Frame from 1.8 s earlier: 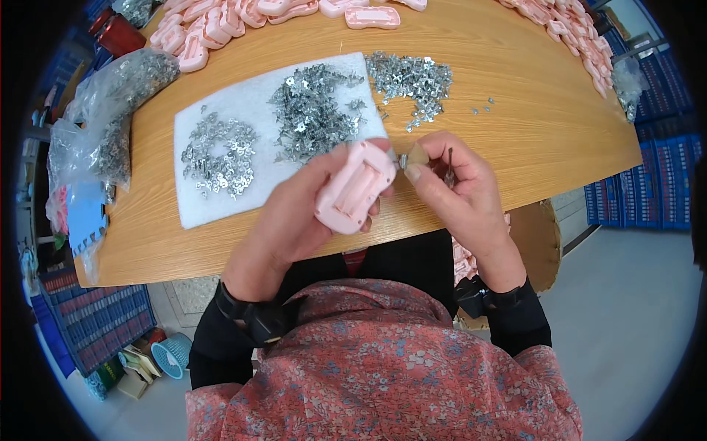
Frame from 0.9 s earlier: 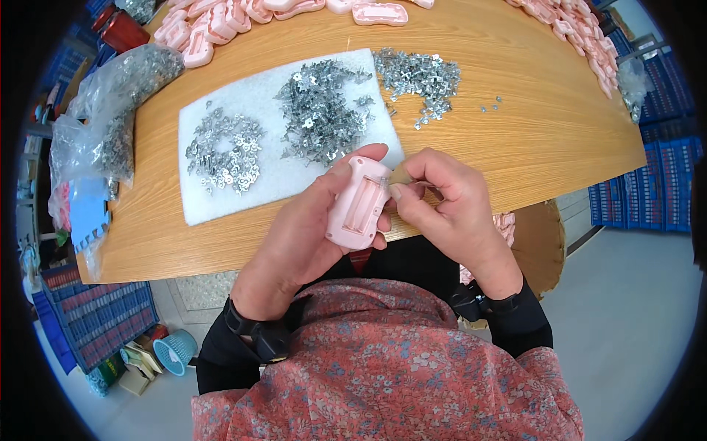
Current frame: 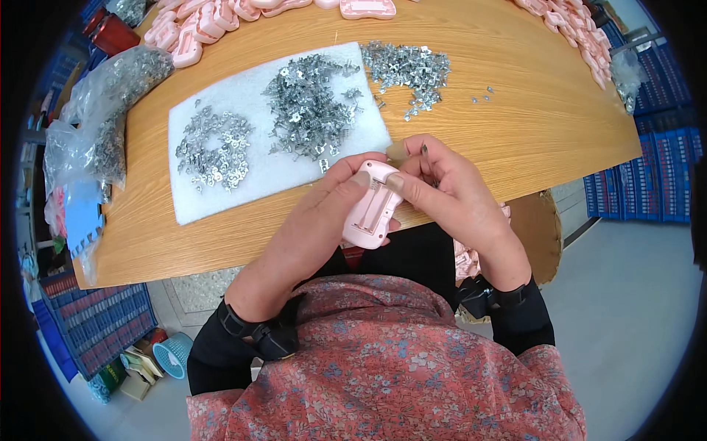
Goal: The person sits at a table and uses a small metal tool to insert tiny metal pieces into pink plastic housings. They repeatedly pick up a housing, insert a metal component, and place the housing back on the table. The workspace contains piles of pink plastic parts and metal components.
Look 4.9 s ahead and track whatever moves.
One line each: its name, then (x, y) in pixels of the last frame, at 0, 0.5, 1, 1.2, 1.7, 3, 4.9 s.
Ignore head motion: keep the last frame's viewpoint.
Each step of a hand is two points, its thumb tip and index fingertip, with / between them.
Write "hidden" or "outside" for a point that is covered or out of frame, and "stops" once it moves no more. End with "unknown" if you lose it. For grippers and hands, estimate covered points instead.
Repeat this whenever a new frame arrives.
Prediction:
pink plastic housing: (373, 205) (360, 194) (343, 191) (341, 193) (339, 185) (257, 246) (248, 184)
thin metal tool: (426, 164) (459, 165) (435, 177) (438, 173) (400, 233) (340, 143) (362, 151)
left hand: (365, 172)/(385, 166) (360, 164)/(380, 159) (336, 153)/(386, 162) (335, 155)/(385, 163) (340, 155)/(370, 156) (235, 229)/(286, 201) (258, 165)/(260, 135)
right hand: (393, 180)/(397, 163) (408, 168)/(410, 154) (386, 168)/(400, 157) (390, 172)/(400, 157) (374, 209)/(374, 184) (314, 151)/(311, 139) (340, 152)/(330, 136)

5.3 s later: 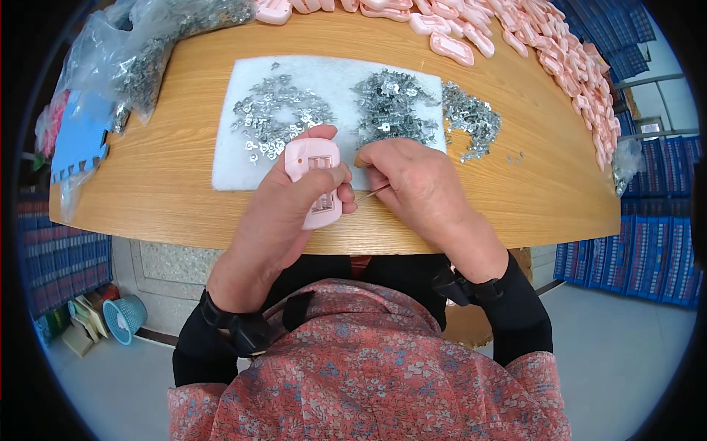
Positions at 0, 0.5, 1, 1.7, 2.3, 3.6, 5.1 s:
pink plastic housing: (315, 182) (344, 199) (360, 213) (365, 217) (367, 213) (372, 209) (385, 225)
thin metal tool: (378, 191) (398, 172) (388, 169) (425, 172) (415, 188) (425, 183) (454, 179)
left hand: (339, 165)/(335, 135) (326, 149)/(372, 154) (354, 160)/(391, 189) (349, 162)/(395, 194) (359, 162)/(390, 169) (363, 161)/(396, 166) (387, 191)/(404, 183)
right hand: (378, 175)/(374, 162) (378, 178)/(384, 165) (381, 183)/(388, 164) (386, 189)/(397, 176) (388, 199)/(392, 175) (401, 194)/(405, 176) (416, 196)/(412, 180)

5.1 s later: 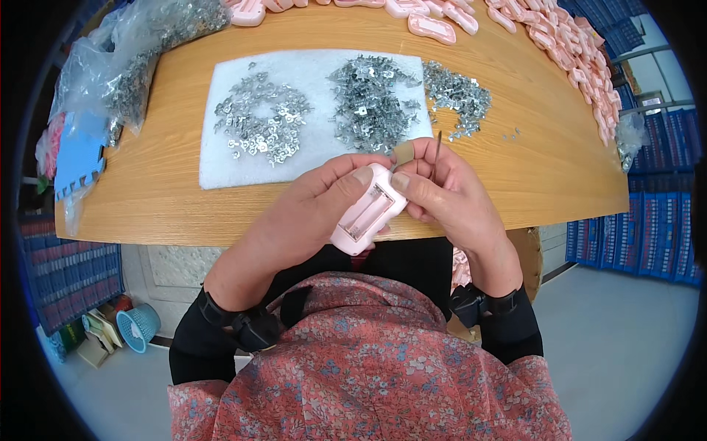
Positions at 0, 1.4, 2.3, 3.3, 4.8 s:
pink plastic housing: (368, 209) (360, 204) (367, 195) (447, 201) (435, 207)
thin metal tool: (436, 157) (471, 166) hidden (489, 262) (461, 213)
left hand: (365, 174)/(386, 165) (361, 174)/(400, 180) (367, 181)/(380, 167) (473, 214)/(471, 191) (432, 171)/(455, 187)
right hand: (396, 177)/(394, 161) (429, 174)/(425, 162) (499, 181)/(502, 161) (475, 229)/(485, 223) (463, 210)/(470, 201)

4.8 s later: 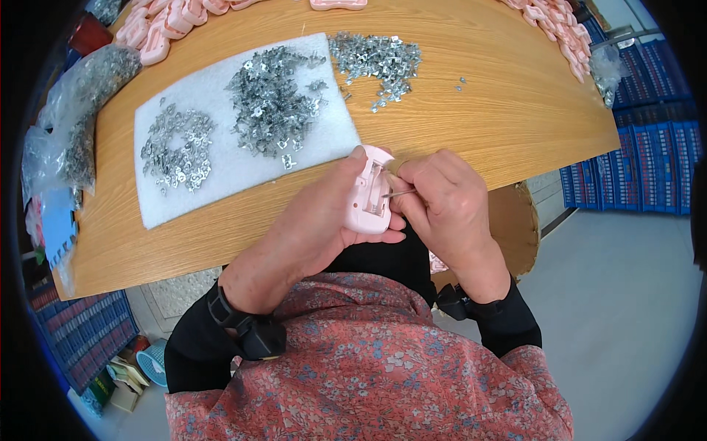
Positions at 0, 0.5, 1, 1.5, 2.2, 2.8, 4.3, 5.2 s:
pink plastic housing: (370, 191) (376, 197) (378, 207) (375, 212) (333, 204) (347, 210) (499, 229) hidden
thin metal tool: (399, 193) (424, 179) (449, 166) (452, 173) (420, 160) (427, 173) hidden hidden
left hand: (354, 153)/(391, 163) (360, 154)/(393, 161) (371, 179)/(381, 149) (371, 179)/(382, 171) (343, 169)/(376, 179) (354, 167)/(393, 186) (401, 148)/(398, 151) (342, 15)/outside
right hand: (401, 188)/(405, 177) (401, 168)/(400, 158) (404, 173)/(400, 158) (405, 175)/(405, 153) (368, 180)/(378, 176) (385, 190)/(374, 177) (527, 227)/(520, 222) (505, 200)/(503, 195)

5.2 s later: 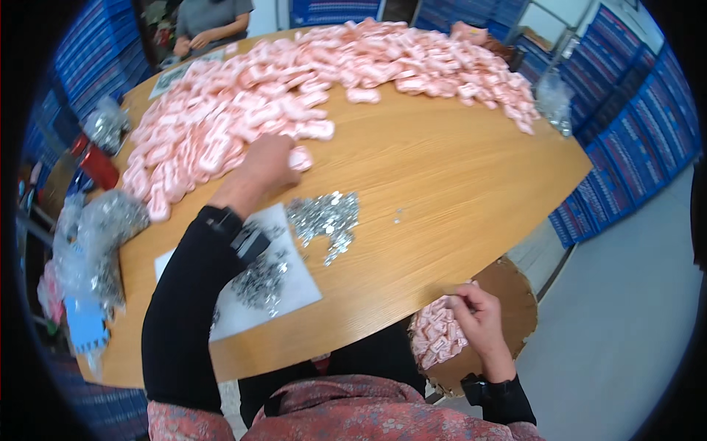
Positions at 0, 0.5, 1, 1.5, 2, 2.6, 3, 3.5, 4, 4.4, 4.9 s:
pink plastic housing: (296, 159) (224, 226) (287, 337) (289, 321) (289, 306) (281, 298) (295, 327) (308, 324) stops
thin metal tool: hidden (438, 257) (357, 254) (353, 272) (347, 289) (355, 286) (351, 325) (363, 318) (351, 314) (325, 324) (347, 303)
small metal battery contact: hidden hidden hidden (327, 280) (314, 301) (320, 309) (319, 344) (339, 329) (310, 313) stops
left hand: (294, 177)/(289, 152) (213, 199)/(243, 202) (281, 328)/(307, 309) (299, 316)/(308, 290) (308, 306)/(306, 273) (252, 269)/(292, 255) (264, 281)/(295, 277) (299, 306)/(324, 292) (285, 300)/(321, 296) (285, 298)/(319, 293) (287, 300)/(317, 291)
right hand: (452, 300)/(450, 296) (420, 255)/(426, 253) (351, 259)/(349, 251) (337, 279)/(339, 271) (328, 302)/(332, 292) (329, 310)/(329, 307) (330, 342)/(329, 336) (345, 329)/(344, 323) (323, 319)/(323, 313) (325, 319)/(321, 313) (319, 312)/(320, 296)

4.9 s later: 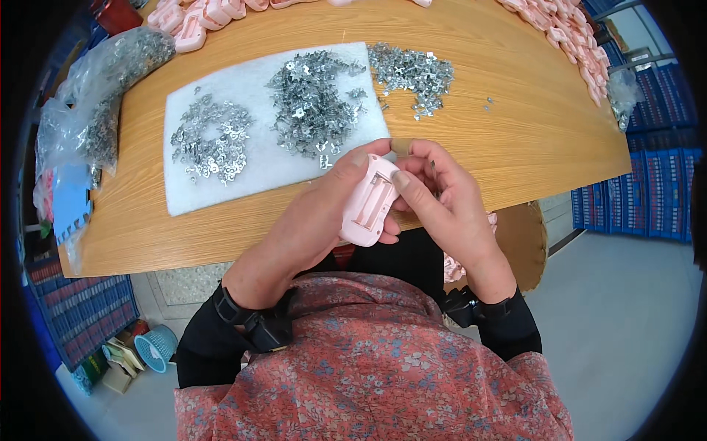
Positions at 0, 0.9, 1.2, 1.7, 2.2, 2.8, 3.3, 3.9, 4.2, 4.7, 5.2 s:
pink plastic housing: (370, 201) (350, 186) (341, 185) (340, 181) (418, 155) (311, 239) (288, 213) (304, 166) (309, 171) (311, 175) (324, 189)
thin metal tool: (434, 176) (437, 187) (438, 191) (434, 198) hidden hidden hidden (404, 133) (405, 143) (403, 144) (383, 155)
small metal battery contact: hidden hidden hidden hidden hidden hidden (363, 100) (338, 159) (347, 177) (351, 175) (334, 161)
left hand: (358, 152)/(390, 154) (352, 156)/(387, 162) (346, 157)/(387, 164) (345, 154)/(383, 162) (384, 150)/(394, 124) (309, 229)/(352, 195) (282, 195)/(329, 174) (326, 161)/(318, 117) (337, 175)/(330, 122) (337, 177)/(335, 125) (296, 141)/(352, 145)
right hand: (397, 178)/(397, 160) (410, 173)/(408, 162) (394, 176)/(399, 163) (392, 181)/(394, 168) (431, 182)/(441, 142) (404, 122)/(407, 111) (381, 113)/(379, 101) (347, 158)/(358, 141) (353, 170)/(362, 155) (357, 173)/(364, 156) (344, 167)/(352, 152)

